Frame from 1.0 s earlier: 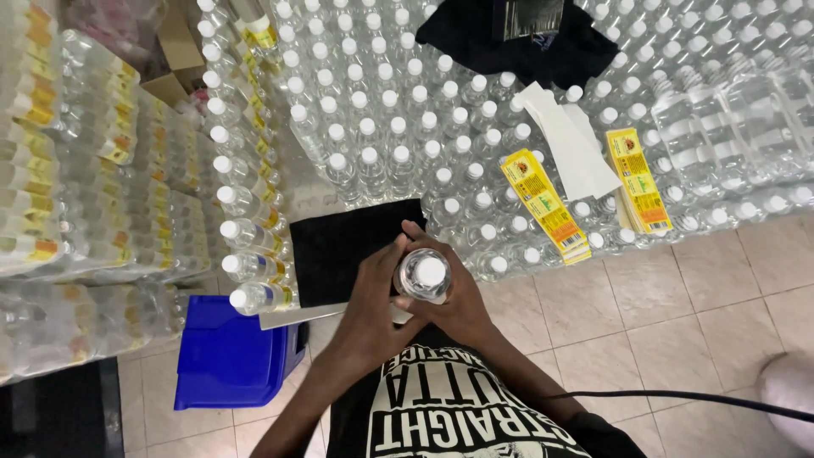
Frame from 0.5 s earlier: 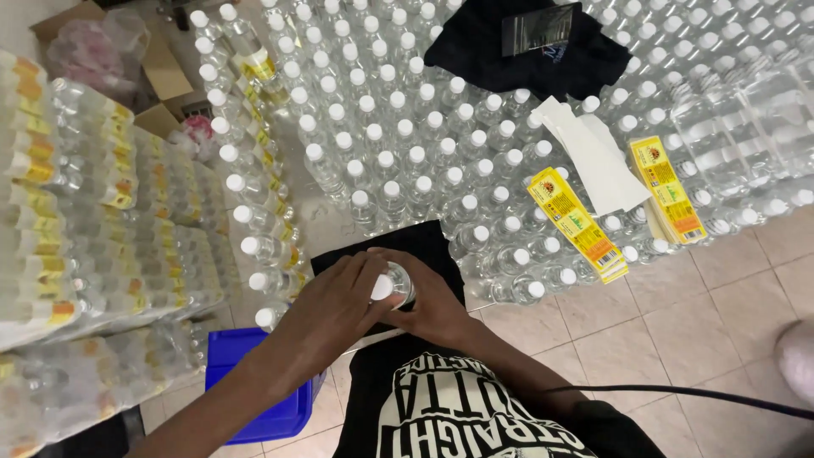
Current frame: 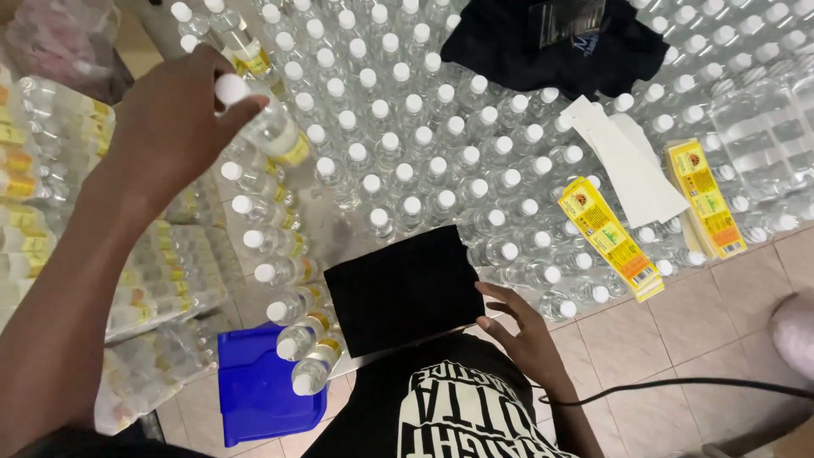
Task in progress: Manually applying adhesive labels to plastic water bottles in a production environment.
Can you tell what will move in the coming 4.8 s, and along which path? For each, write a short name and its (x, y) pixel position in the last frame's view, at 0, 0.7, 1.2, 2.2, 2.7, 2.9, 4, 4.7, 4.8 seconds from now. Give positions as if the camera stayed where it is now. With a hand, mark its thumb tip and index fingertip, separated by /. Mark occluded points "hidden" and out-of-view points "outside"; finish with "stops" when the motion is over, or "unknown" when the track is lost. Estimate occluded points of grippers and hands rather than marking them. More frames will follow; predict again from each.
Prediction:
clear water bottle with yellow label: (270, 126) (253, 75) stops
clear unlabeled water bottle: (340, 187) (340, 187) (340, 187) (365, 265) (424, 307) (435, 305) (530, 436) stops
left hand: (262, 102)/(226, 88) (249, 48)/(218, 29) (250, 49)/(225, 21) (348, 252)/(335, 239) (396, 262)/(393, 255) (421, 256)/(412, 251) (512, 433)/(498, 336) (531, 450)/(533, 355) (506, 411)/(507, 335)
right hand: (479, 318)/(476, 285) (460, 307)/(455, 286) (459, 308)/(452, 286) (564, 356)/(550, 339) (680, 317)/(687, 299) (659, 345)/(663, 328) (507, 382)/(455, 354) (549, 400)/(474, 360) (535, 408)/(472, 371)

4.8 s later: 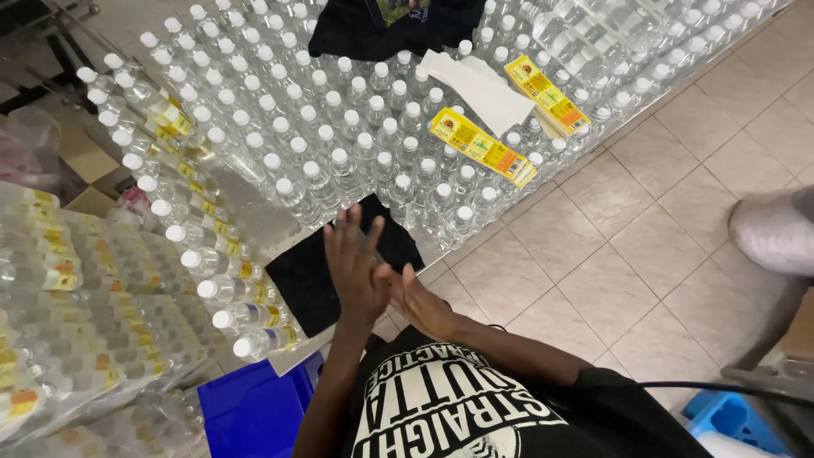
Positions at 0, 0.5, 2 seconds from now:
left hand: (390, 275)/(380, 218) (339, 275)/(340, 260) (378, 272)/(383, 261)
right hand: (416, 267)/(365, 263) (495, 177)/(488, 163) (489, 174)/(492, 156)

